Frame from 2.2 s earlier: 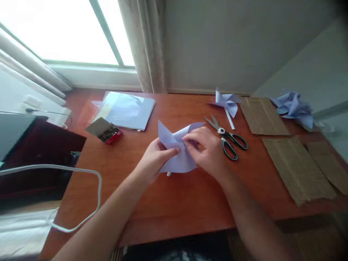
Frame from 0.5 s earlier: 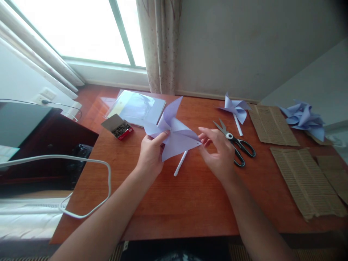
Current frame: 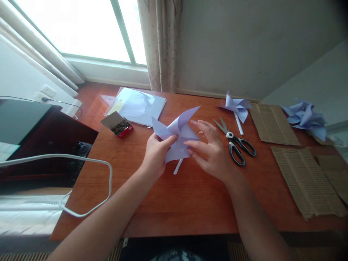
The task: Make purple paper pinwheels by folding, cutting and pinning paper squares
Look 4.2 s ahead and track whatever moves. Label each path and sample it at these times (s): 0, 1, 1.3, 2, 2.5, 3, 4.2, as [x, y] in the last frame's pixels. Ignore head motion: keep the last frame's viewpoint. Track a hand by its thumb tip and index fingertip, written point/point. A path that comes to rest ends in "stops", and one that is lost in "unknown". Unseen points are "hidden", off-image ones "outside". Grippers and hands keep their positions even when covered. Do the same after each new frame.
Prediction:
purple paper pinwheel head: [178, 136] [184, 141] [185, 141] [172, 129] [167, 125] [176, 133] [177, 135]
rolled paper stick: [179, 163] [179, 163] [179, 163] [179, 163] [192, 150] [197, 167] [197, 161]
left hand: [181, 136]/[175, 133] [190, 142]/[186, 139] [190, 141]/[186, 139] [175, 131]/[170, 129] [169, 127]/[163, 124] [181, 136]/[175, 133] [182, 136]/[177, 134]
right hand: [191, 149]/[184, 146] [194, 142]/[194, 145] [194, 142]/[194, 146] [202, 135]/[200, 133] [195, 151]/[192, 148] [190, 153]/[187, 149] [184, 154]/[187, 149]

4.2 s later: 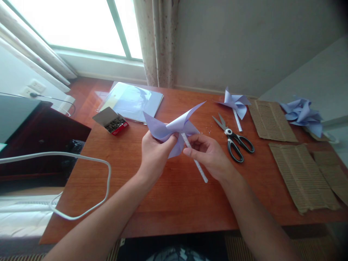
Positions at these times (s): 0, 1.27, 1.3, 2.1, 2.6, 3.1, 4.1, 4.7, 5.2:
rolled paper stick: [195, 159] [201, 157] [201, 157] [198, 157] [190, 153] [192, 151] [187, 152] [193, 147] [195, 145]
left hand: [179, 133]/[174, 131] [177, 131]/[171, 131] [176, 131]/[171, 131] [176, 132]/[171, 132] [179, 134]/[174, 131] [177, 133]/[173, 133] [178, 134]/[174, 131] [178, 133]/[173, 130] [184, 138]/[180, 134]
right hand: [182, 151]/[185, 146] [188, 150]/[190, 143] [188, 149]/[190, 143] [193, 141]/[185, 140] [183, 148]/[183, 148] [182, 152]/[180, 150] [184, 155]/[180, 153] [187, 147]/[184, 145] [191, 142]/[187, 141]

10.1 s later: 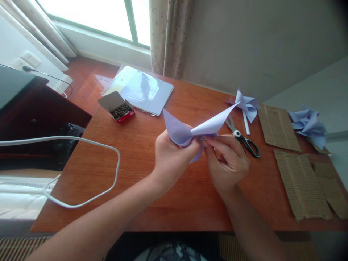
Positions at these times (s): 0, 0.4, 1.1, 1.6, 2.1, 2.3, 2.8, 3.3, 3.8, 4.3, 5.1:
rolled paper stick: [205, 140] [205, 140] [209, 144] [212, 148] [213, 147] [207, 141] [208, 143] [208, 145] [205, 143] [206, 143] [212, 149]
left hand: [200, 139]/[195, 135] [201, 139]/[196, 135] [199, 137]/[194, 133] [199, 137]/[195, 133] [200, 138]/[195, 133] [198, 136]/[194, 130] [198, 136]/[193, 130] [197, 137]/[193, 132] [198, 137]/[194, 133] [198, 138]/[194, 133] [194, 131]/[189, 126]

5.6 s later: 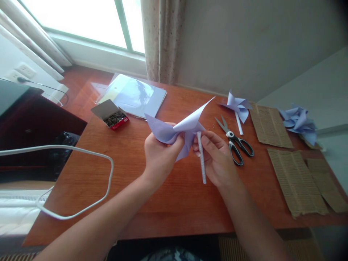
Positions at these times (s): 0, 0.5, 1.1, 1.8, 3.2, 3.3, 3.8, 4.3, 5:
rolled paper stick: [202, 158] [205, 161] [203, 155] [198, 148] [196, 156] [196, 157] [195, 155] [196, 147] [192, 142]
left hand: [184, 134]/[179, 129] [184, 135]/[179, 130] [185, 135]/[181, 130] [187, 137]/[184, 133] [186, 136]/[183, 133] [186, 136]/[183, 132] [186, 137]/[183, 133] [189, 138]/[186, 134] [189, 136]/[182, 131]
right hand: [201, 138]/[200, 137] [204, 136]/[198, 142] [196, 144]/[197, 139] [195, 144]/[194, 140] [190, 144]/[193, 139] [191, 144]/[193, 139] [189, 144]/[192, 140] [191, 144]/[193, 141] [195, 142]/[190, 138]

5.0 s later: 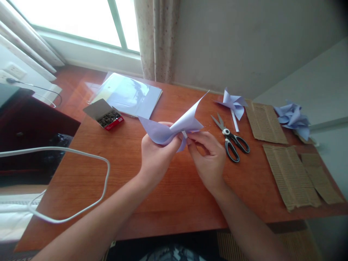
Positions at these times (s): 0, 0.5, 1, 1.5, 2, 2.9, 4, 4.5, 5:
purple paper pinwheel head: [174, 131] [173, 132] [173, 131] [179, 125] [178, 125] [174, 126] [193, 139] [196, 141] [180, 129]
rolled paper stick: [188, 141] [188, 142] [188, 142] [190, 134] [191, 134] [188, 139] [202, 163] stops
left hand: [184, 134]/[177, 130] [185, 135]/[176, 130] [185, 134]/[176, 131] [191, 139]/[180, 129] [192, 137]/[185, 132] [180, 129]/[176, 131] [193, 138]/[195, 139] [196, 142]/[196, 145] [183, 131]/[179, 133]
right hand: [190, 141]/[185, 137] [191, 141]/[182, 138] [190, 141]/[183, 138] [191, 138]/[188, 133] [193, 138]/[189, 134] [192, 144]/[185, 139] [196, 140]/[193, 141] [197, 146]/[196, 140] [211, 131]/[210, 130]

